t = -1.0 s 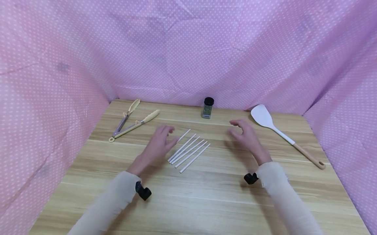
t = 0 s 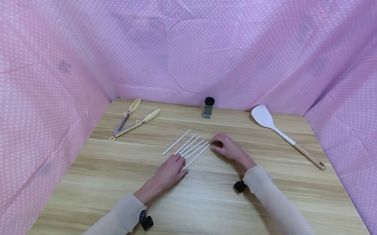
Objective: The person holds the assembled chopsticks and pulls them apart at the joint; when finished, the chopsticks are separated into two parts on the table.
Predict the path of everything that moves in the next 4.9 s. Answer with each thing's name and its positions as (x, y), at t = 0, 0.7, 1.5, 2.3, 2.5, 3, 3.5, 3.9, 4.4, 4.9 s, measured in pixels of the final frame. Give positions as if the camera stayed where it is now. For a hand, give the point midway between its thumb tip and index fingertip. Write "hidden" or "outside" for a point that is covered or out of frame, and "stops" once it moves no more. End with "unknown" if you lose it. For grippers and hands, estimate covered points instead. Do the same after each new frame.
white chopstick half (first pair, thick end): (189, 164) (189, 166) (186, 161) (189, 149) (191, 147) (195, 144) (196, 141) (196, 140) (196, 138) (148, 116)
white chopstick half (first pair, thin end): (204, 151) (204, 153) (203, 155) (204, 149) (205, 148) (207, 145) (209, 142) (209, 141) (210, 139) (256, 127)
left hand: (185, 169) (184, 171) (181, 162) (190, 150) (193, 149) (197, 145) (198, 143) (197, 142) (196, 140) (150, 118)
right hand: (209, 146) (210, 149) (210, 153) (203, 151) (201, 150) (203, 147) (207, 145) (208, 144) (209, 142) (258, 131)

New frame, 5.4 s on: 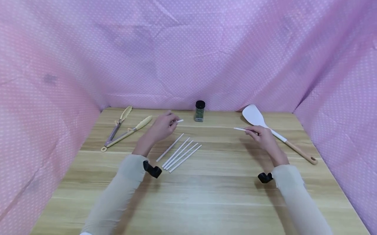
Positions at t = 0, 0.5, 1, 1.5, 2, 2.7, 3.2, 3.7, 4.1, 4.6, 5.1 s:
white chopstick half (first pair, thick end): (177, 121) (200, 129) (209, 131) (212, 133) (213, 133) (214, 133) (208, 134) stops
left hand: (177, 122) (200, 129) (208, 132) (210, 134) (212, 135) (213, 132) (206, 119) (198, 119) (193, 125) (185, 140) (181, 157)
right hand: (246, 131) (246, 130) (243, 131) (244, 132) (245, 132) (245, 130) (243, 124) (226, 126) (213, 134) (204, 140) (200, 146)

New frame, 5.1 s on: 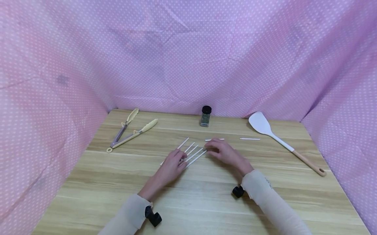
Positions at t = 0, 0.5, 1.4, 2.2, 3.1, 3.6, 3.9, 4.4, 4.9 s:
white chopstick half (second pair, thick end): (188, 165) (188, 165) (182, 171) (181, 171) (180, 169) (181, 165) (179, 163) (184, 158) (191, 155)
left hand: (186, 162) (179, 173) (173, 178) (172, 178) (172, 174) (172, 169) (174, 165) (181, 160) (190, 157)

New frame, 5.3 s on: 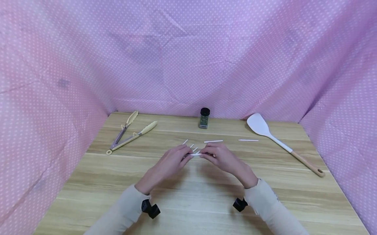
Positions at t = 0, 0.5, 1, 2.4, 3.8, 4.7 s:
right hand: (198, 157) (201, 156) (202, 155) (205, 153) stops

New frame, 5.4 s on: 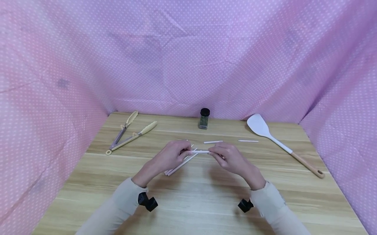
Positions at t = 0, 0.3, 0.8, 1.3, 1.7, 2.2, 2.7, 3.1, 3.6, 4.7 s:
white chopstick half (second pair, thick end): (192, 152) (192, 153) (193, 155) (189, 143) (187, 136) (209, 144) (219, 148) stops
white chopstick half (second pair, thin end): (207, 152) (204, 153) (203, 155) (245, 141) (249, 142) (248, 143) (247, 146) stops
right hand: (208, 155) (201, 157) (201, 158) (245, 146) (250, 144) stops

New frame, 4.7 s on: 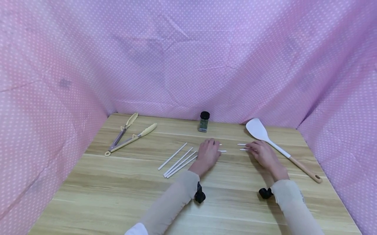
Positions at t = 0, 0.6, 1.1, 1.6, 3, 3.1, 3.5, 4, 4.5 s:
left hand: (219, 149) (206, 145) (189, 154) (179, 166) (176, 176) (176, 176) (177, 175) (175, 168) (180, 164)
right hand: (248, 149) (234, 145) (215, 147) (201, 154) (194, 161) (194, 162) (195, 164) (195, 161) (195, 160)

